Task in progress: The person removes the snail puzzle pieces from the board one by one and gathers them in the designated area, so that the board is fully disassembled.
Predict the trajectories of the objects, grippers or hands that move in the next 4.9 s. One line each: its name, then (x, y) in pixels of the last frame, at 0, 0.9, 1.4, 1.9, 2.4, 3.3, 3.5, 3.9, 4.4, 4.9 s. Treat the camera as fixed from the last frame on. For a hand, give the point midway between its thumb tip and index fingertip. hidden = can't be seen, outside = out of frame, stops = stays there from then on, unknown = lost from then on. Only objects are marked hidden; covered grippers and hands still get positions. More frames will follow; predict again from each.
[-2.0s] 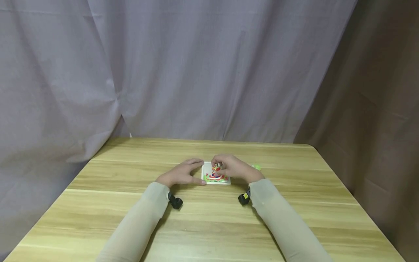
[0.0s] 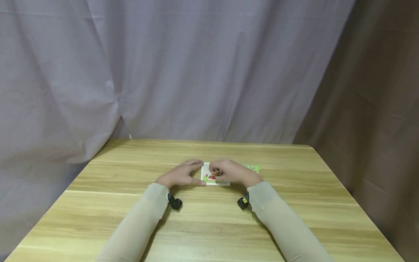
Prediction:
orange snail-shell puzzle piece: (216, 172) (219, 167) (237, 164) (247, 173) (247, 176) stops
right hand: (221, 176) (221, 170) (240, 167) (251, 172) (252, 175) (252, 176) (251, 175) (252, 174) (252, 174) (242, 170)

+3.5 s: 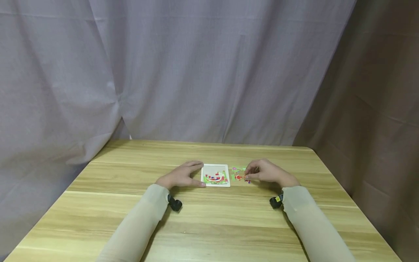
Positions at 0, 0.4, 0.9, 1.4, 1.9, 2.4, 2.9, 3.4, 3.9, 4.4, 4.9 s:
right hand: (252, 176) (252, 175) (252, 175) (242, 171) (226, 173) stops

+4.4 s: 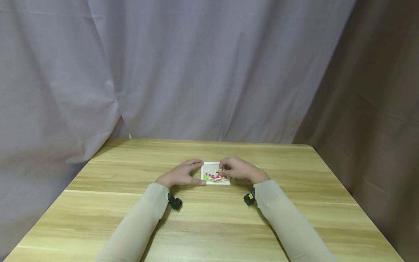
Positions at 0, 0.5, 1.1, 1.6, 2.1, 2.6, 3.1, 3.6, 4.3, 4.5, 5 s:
red, white and green puzzle piece: (221, 171) (221, 171) (221, 170) (223, 167) (235, 165) (259, 172) (259, 177) stops
right hand: (227, 173) (226, 172) (226, 172) (227, 169) (238, 168) (263, 173) stops

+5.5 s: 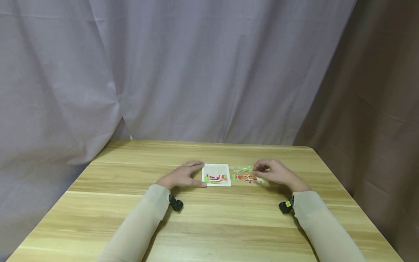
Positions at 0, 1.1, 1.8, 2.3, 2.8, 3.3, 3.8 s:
right hand: (259, 173) (216, 177) stops

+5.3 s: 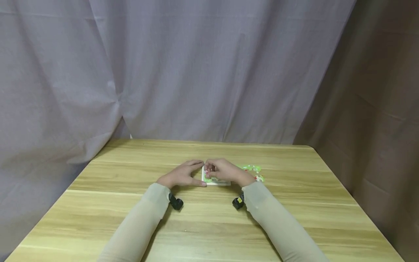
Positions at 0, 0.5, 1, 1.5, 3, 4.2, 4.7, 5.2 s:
green corner puzzle piece: (208, 176) (208, 176) (205, 176) (208, 170) (239, 186) stops
right hand: (212, 174) (213, 175) (210, 173) (214, 165) (245, 183) (243, 184) (240, 181) (220, 176)

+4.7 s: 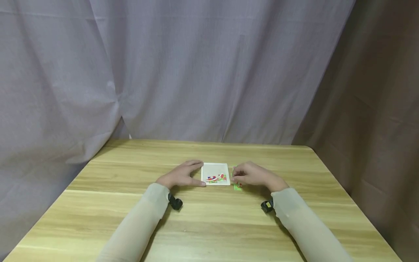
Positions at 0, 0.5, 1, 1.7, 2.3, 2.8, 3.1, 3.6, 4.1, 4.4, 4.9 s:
red and purple striped puzzle piece: (213, 178) (213, 179) (212, 179) (212, 177) (212, 177) (213, 175) (219, 173) (240, 174) (249, 184) stops
right hand: (240, 181) (219, 176) (220, 179) (220, 177) (220, 178) (219, 176) (227, 173) (249, 174) (257, 184) stops

